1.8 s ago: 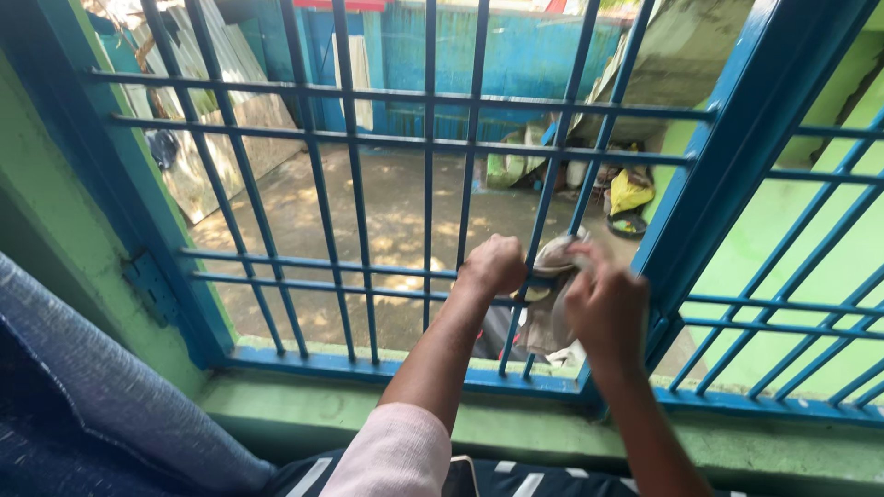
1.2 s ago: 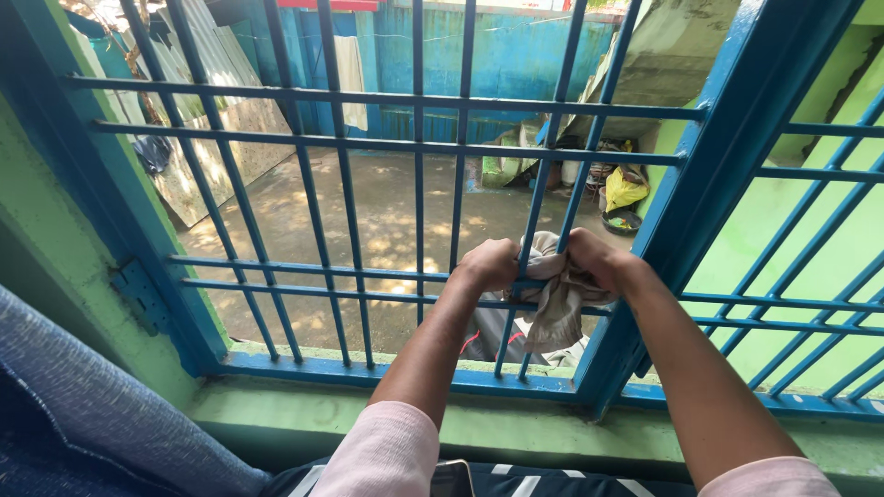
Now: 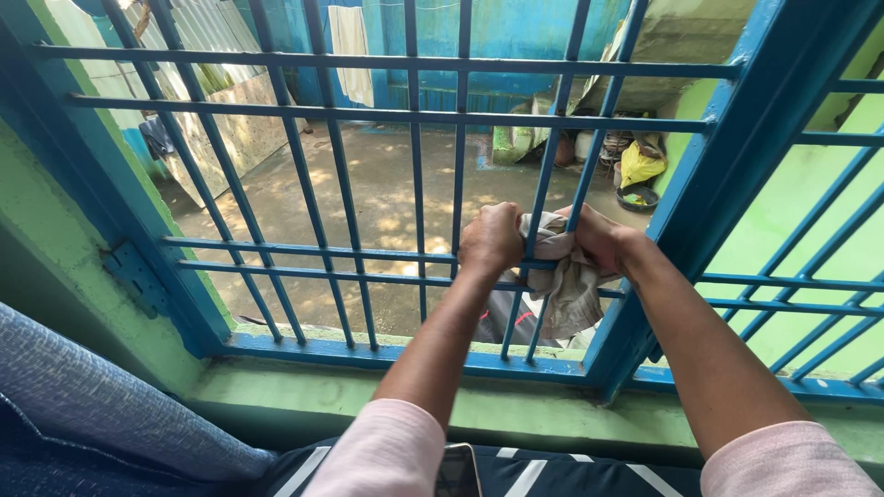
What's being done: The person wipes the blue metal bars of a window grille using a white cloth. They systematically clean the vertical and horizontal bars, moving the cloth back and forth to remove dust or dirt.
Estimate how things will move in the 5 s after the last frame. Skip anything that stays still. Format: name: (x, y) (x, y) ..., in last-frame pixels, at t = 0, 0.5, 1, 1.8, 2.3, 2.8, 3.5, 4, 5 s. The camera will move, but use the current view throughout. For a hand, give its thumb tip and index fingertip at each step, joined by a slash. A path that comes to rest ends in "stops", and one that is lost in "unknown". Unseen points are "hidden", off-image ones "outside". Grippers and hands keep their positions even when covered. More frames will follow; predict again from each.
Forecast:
white cleaning cloth: (562, 269) (561, 248) (572, 212) (585, 271) (568, 261) (567, 264) (566, 264) (567, 269) (577, 278)
left hand: (519, 226)/(520, 222) (528, 226)/(516, 226) (514, 227)/(512, 226) (524, 231)/(518, 226) (519, 232)/(510, 227) (509, 226)/(510, 220) (518, 218)/(509, 221) (518, 187)/(525, 205) (504, 165)/(543, 202)
right hand: (548, 219)/(534, 238) (571, 213)/(557, 210) (607, 196)/(628, 143) (591, 295)/(608, 272) (537, 329)/(548, 290) (546, 335)/(539, 300) (541, 336)/(537, 304) (534, 323)/(531, 284) (529, 287)/(534, 270)

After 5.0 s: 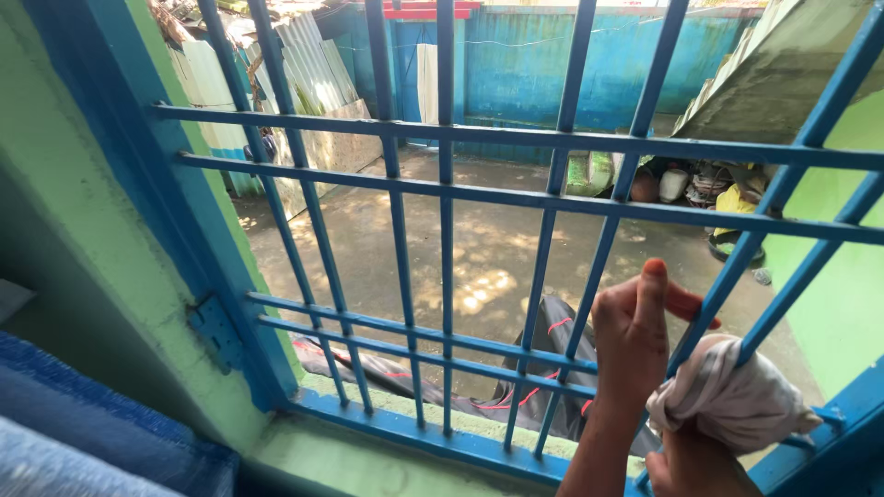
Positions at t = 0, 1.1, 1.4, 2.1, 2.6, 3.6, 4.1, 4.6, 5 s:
white cleaning cloth: (725, 396) (734, 385) (757, 349) (731, 329) (725, 342) (723, 335) (738, 313) (727, 335) (727, 320)
left hand: (657, 261)/(702, 307) (690, 245)/(704, 311) (690, 252)/(690, 313) (682, 245)/(686, 288) (687, 283)/(691, 308) (668, 253)/(683, 314) (671, 262)/(683, 301) (678, 311)/(680, 324) (678, 265)/(686, 317)
right hand: (653, 397)/(659, 372) (674, 424)/(694, 435) (746, 362)/(795, 349) (731, 332)/(753, 328) (713, 337)/(747, 346) (718, 332)/(747, 344) (725, 328)/(753, 336) (723, 340)/(749, 355) (718, 334)/(743, 348)

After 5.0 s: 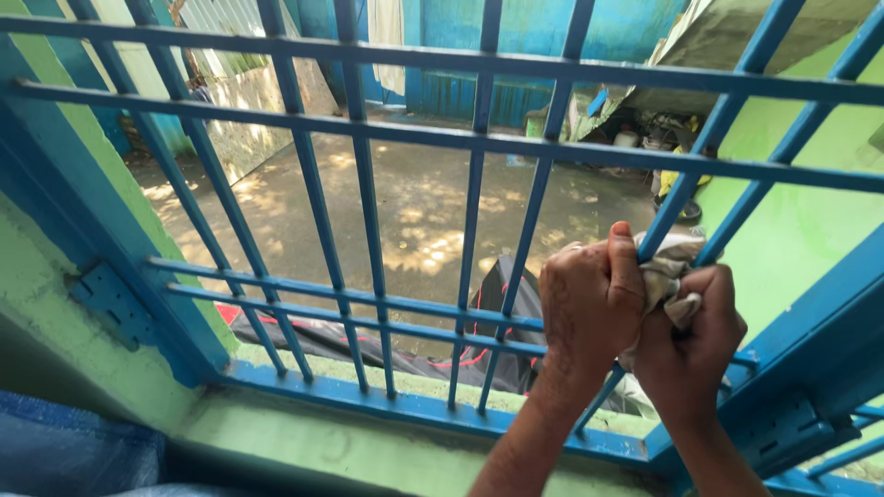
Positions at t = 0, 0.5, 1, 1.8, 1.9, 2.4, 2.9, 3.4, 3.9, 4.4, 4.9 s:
white cleaning cloth: (666, 279) (664, 297) (663, 284) (658, 294) (661, 297) (679, 264) (689, 254) (659, 309) (692, 256) outside outside
left hand: (620, 223)/(627, 277) (627, 218)/(629, 284) (620, 275)/(620, 287) (619, 225)/(622, 282) (621, 226)/(622, 277) (614, 228)/(626, 275) (620, 225)/(626, 266) (619, 223)/(619, 273) (616, 213)/(613, 239) (678, 221)/(669, 227) outside/(758, 15)
right hand: (656, 293)/(679, 307) (663, 300)/(682, 314) (659, 288)/(683, 302) (659, 300)/(676, 307) (660, 296)/(680, 301) (702, 271)/(696, 292) (760, 222)/(752, 200) (666, 248)/(631, 240) (778, 233)/(731, 220) outside outside

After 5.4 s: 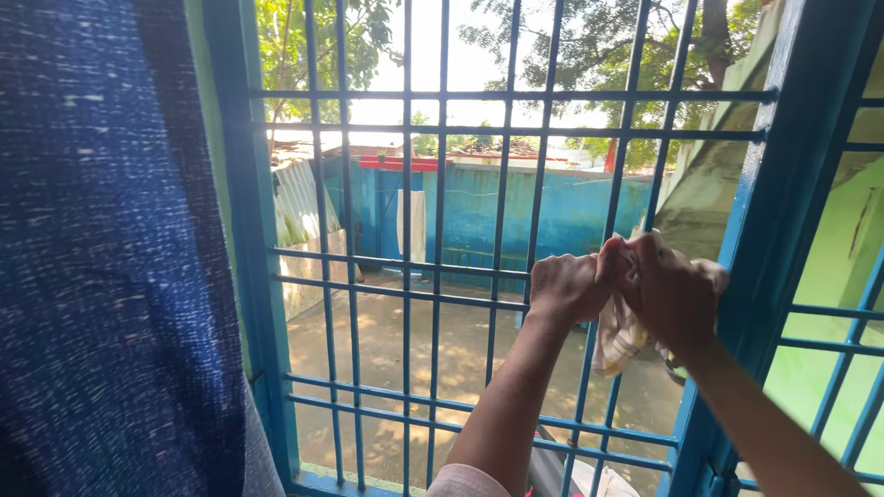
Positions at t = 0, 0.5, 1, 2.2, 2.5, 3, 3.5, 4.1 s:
white cleaning cloth: (635, 304) (625, 286) (637, 265) (621, 279) (636, 226) (621, 264) (642, 255) (627, 213)
left hand: (614, 242)/(602, 281) (609, 269)/(588, 276) (610, 269)/(590, 277) (603, 269)/(586, 269) (607, 270)/(586, 271) (603, 269)/(587, 276) (620, 253)/(600, 288) (577, 209)/(590, 220)
right hand: (614, 267)/(638, 252) (613, 238)/(624, 234) (626, 229)/(624, 201) (616, 278)/(615, 250) (636, 188)/(626, 161) (615, 268)/(622, 246) (632, 214)/(641, 180) (643, 170)/(654, 142)

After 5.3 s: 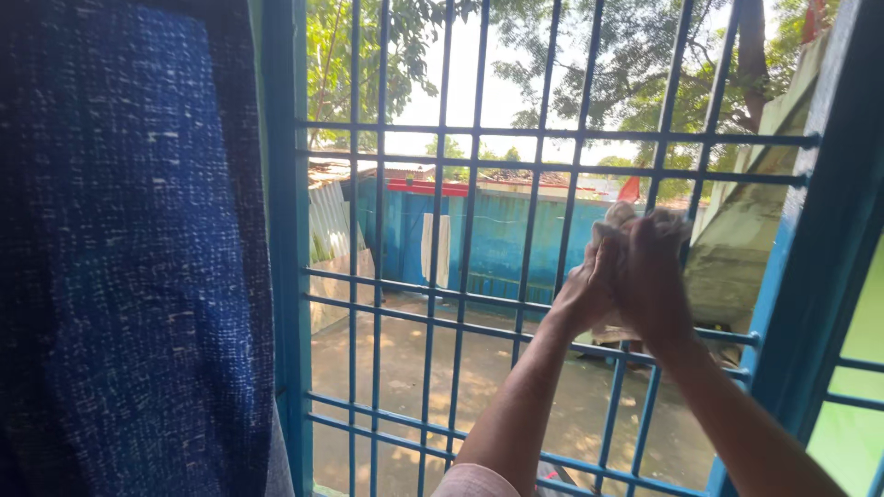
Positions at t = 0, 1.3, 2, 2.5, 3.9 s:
white cleaning cloth: (628, 248) (655, 330) outside outside outside
left hand: (623, 254)/(607, 228) (640, 358)/(621, 325) outside outside (553, 485)/outside
right hand: (608, 252)/(628, 229) (632, 377)/(638, 355) outside outside outside

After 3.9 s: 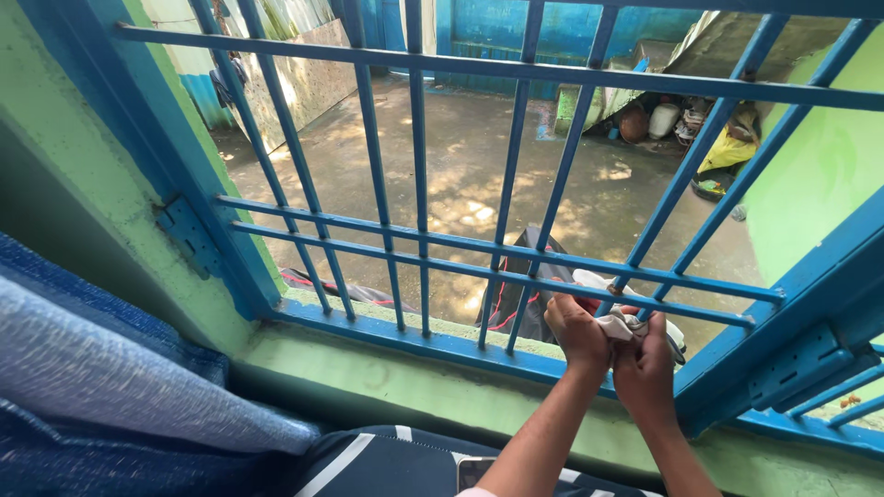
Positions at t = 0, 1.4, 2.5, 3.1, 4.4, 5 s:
white cleaning cloth: (620, 327) (594, 361) (596, 364) (591, 367) (600, 354) (594, 354)
left hand: (554, 285)/(589, 299) (607, 247)/(622, 269) (572, 303)/(578, 321) (624, 300)/(622, 309) (612, 296)/(617, 301) (629, 267)/(606, 298)
right hand: (623, 333)/(624, 313) (607, 358)/(609, 336) (600, 360)/(605, 334) (600, 357)/(604, 338) (614, 337)/(618, 315) (617, 342)/(620, 325)

